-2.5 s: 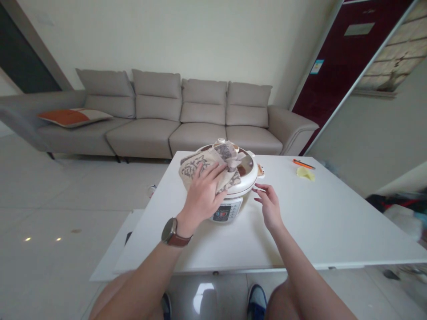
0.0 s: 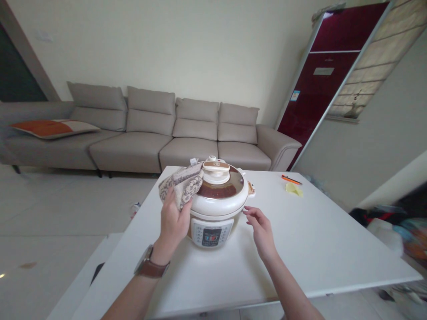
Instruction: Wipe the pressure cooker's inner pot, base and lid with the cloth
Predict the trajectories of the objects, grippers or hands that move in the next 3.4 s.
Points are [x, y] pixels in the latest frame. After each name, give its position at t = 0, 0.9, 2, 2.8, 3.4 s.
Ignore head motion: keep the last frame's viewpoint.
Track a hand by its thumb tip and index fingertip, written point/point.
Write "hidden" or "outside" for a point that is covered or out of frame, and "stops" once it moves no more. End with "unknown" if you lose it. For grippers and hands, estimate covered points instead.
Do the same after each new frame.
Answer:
beige patterned cloth: [182, 184] [182, 185] [171, 183] [191, 188] [177, 184]
left hand: [188, 197]/[188, 182] [188, 198]/[187, 184] [174, 192]/[176, 182] [205, 206]/[209, 186] [180, 196]/[178, 182]

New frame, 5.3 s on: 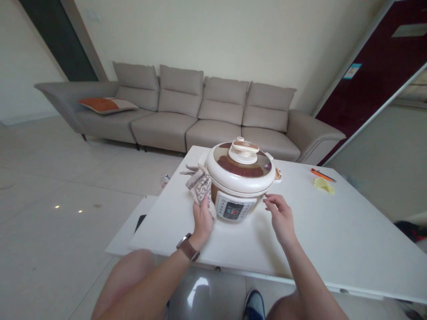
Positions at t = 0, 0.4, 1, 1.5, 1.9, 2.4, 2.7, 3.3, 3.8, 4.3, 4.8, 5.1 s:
beige patterned cloth: [201, 188] [199, 193] [216, 197] [229, 200] [244, 220] [249, 214] [221, 206] [168, 177] [196, 188] [190, 162] [204, 158] [227, 168]
right hand: [266, 201]/[264, 204] [267, 202]/[264, 204] [267, 202]/[265, 204] [278, 198]/[275, 201] [285, 199]/[284, 200] [285, 199]/[284, 201] [283, 199]/[281, 201] [278, 200]/[276, 201] [275, 200]/[274, 202] [274, 201]/[271, 204] stops

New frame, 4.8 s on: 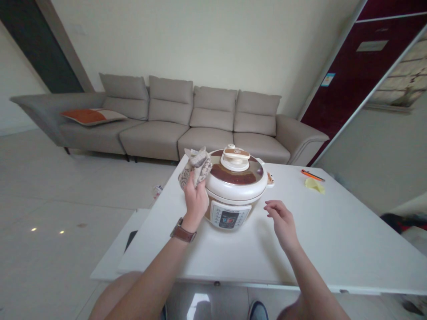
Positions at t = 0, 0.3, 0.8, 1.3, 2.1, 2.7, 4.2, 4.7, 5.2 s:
beige patterned cloth: [196, 168] [220, 177] [208, 176] [207, 171] [213, 171] [202, 152] [190, 163] [200, 197] [200, 208]
left hand: [201, 178]/[202, 165] [235, 201]/[244, 185] [219, 190]/[223, 173] [213, 183]/[214, 166] [218, 180]/[220, 166] [200, 149]/[203, 143] [182, 160]/[187, 153] [202, 202]/[201, 191] [203, 214]/[200, 201]
right hand: [267, 207]/[265, 211] [266, 207]/[264, 211] [268, 208]/[265, 212] [266, 209]/[264, 212] [265, 209]/[263, 213] [266, 209]/[265, 213] [264, 212]/[262, 215] [263, 215]/[261, 218] [257, 214]/[256, 218]

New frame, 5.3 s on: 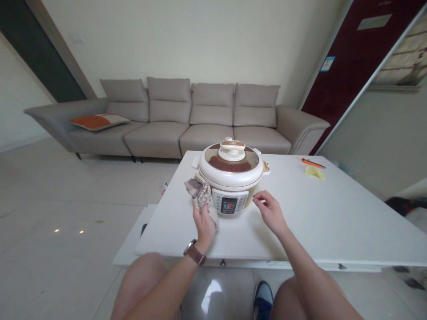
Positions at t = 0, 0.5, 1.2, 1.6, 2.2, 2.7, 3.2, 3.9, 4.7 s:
beige patterned cloth: [202, 196] [205, 201] [203, 212] [213, 225] [225, 231] [237, 234] [225, 225] [208, 212] [225, 206]
left hand: [204, 201]/[201, 191] [205, 205]/[203, 195] [198, 206]/[201, 201] [205, 220]/[205, 213] [216, 228]/[223, 222] [227, 228]/[235, 224] unknown
right hand: [254, 199]/[254, 203] [255, 200]/[254, 204] [254, 200]/[252, 204] [251, 200]/[251, 204] [252, 200]/[251, 205] [253, 199]/[253, 203] [258, 200]/[257, 203] [262, 198]/[260, 201] [269, 196]/[268, 198]

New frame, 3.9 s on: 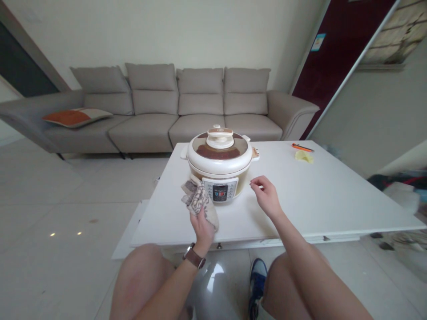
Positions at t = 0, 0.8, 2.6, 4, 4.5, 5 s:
beige patterned cloth: [200, 201] [216, 194] [161, 191] [188, 182] stops
left hand: [201, 205]/[200, 198] [226, 215]/[223, 205] [143, 192]/[150, 184] [188, 185]/[185, 176] unknown

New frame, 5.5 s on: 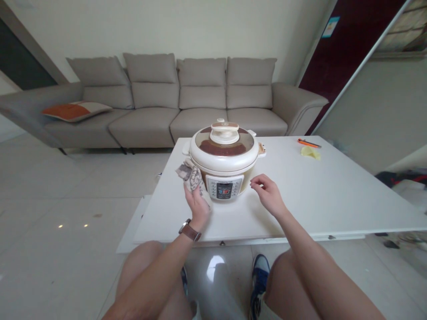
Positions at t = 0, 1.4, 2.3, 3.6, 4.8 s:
beige patterned cloth: [193, 179] [191, 184] [191, 177] [193, 183] [194, 187]

